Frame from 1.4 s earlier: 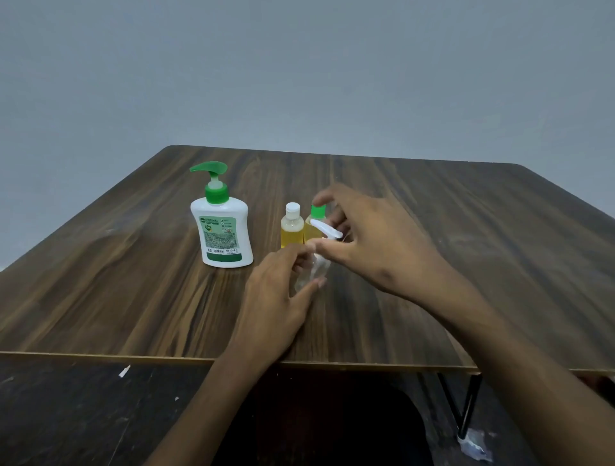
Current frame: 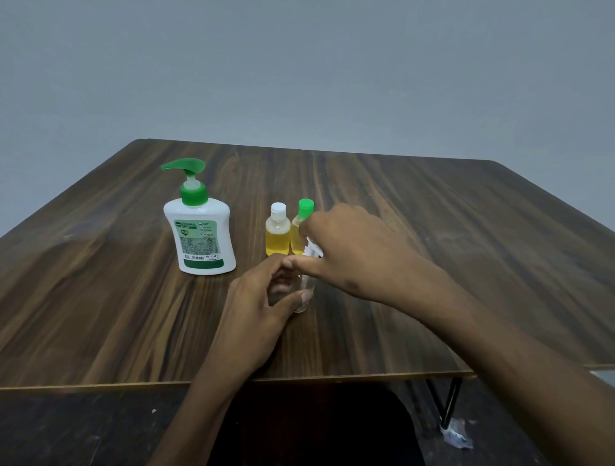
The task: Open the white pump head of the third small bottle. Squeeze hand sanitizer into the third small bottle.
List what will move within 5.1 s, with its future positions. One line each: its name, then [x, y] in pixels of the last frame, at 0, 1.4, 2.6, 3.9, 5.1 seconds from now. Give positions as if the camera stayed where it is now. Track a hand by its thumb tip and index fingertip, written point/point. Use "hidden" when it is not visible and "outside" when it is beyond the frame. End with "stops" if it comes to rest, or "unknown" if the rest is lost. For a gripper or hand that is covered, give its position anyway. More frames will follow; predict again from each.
small clear plastic bottle with red sticker: [302, 286] [300, 290] [302, 284] [143, 213] [137, 202]
white pump head with dip tube: [312, 250] [311, 255] [398, 255] hidden hidden
left hand: [307, 292]/[307, 271] [305, 293]/[304, 278] [304, 291]/[303, 273] [151, 214]/[139, 183] [146, 203]/[134, 190]
right hand: [281, 256]/[308, 244] [285, 278]/[292, 244] [394, 261]/[397, 257] [190, 126]/[188, 142] [199, 137]/[199, 146]

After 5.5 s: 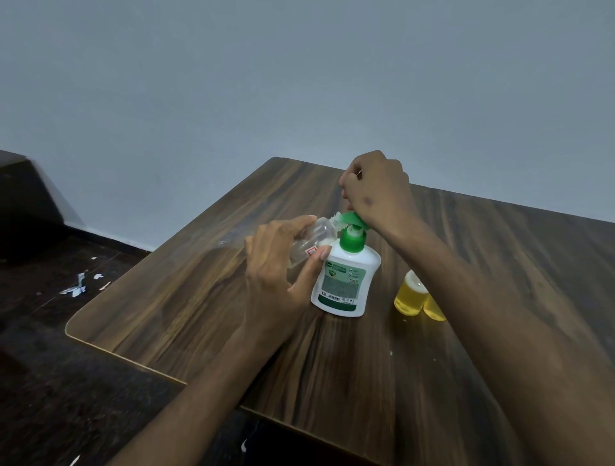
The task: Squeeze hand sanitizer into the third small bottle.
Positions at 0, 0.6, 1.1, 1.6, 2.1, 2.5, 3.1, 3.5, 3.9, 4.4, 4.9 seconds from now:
left hand: [319, 246]/[308, 225] [316, 244]/[307, 222] [310, 249]/[307, 226] [305, 245]/[300, 216] [311, 250]/[301, 227] stops
right hand: [358, 178]/[347, 189] [358, 170]/[346, 181] [356, 167]/[350, 176] [358, 175]/[352, 176] [358, 180]/[356, 180] [361, 177]/[359, 178] [361, 180]/[357, 180] [358, 172]/[356, 177] [358, 178]/[353, 177] [361, 176]/[356, 173] [368, 180]/[360, 177]

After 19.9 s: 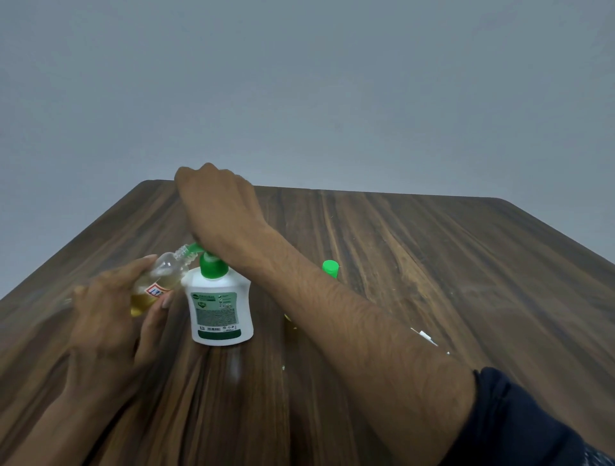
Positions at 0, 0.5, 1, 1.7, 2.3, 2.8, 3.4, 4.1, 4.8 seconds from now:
right hand: [211, 204]/[193, 189] [215, 195]/[204, 195] [212, 192]/[199, 189] [212, 192]/[202, 189] [211, 189]/[199, 187] [209, 188]/[200, 186] stops

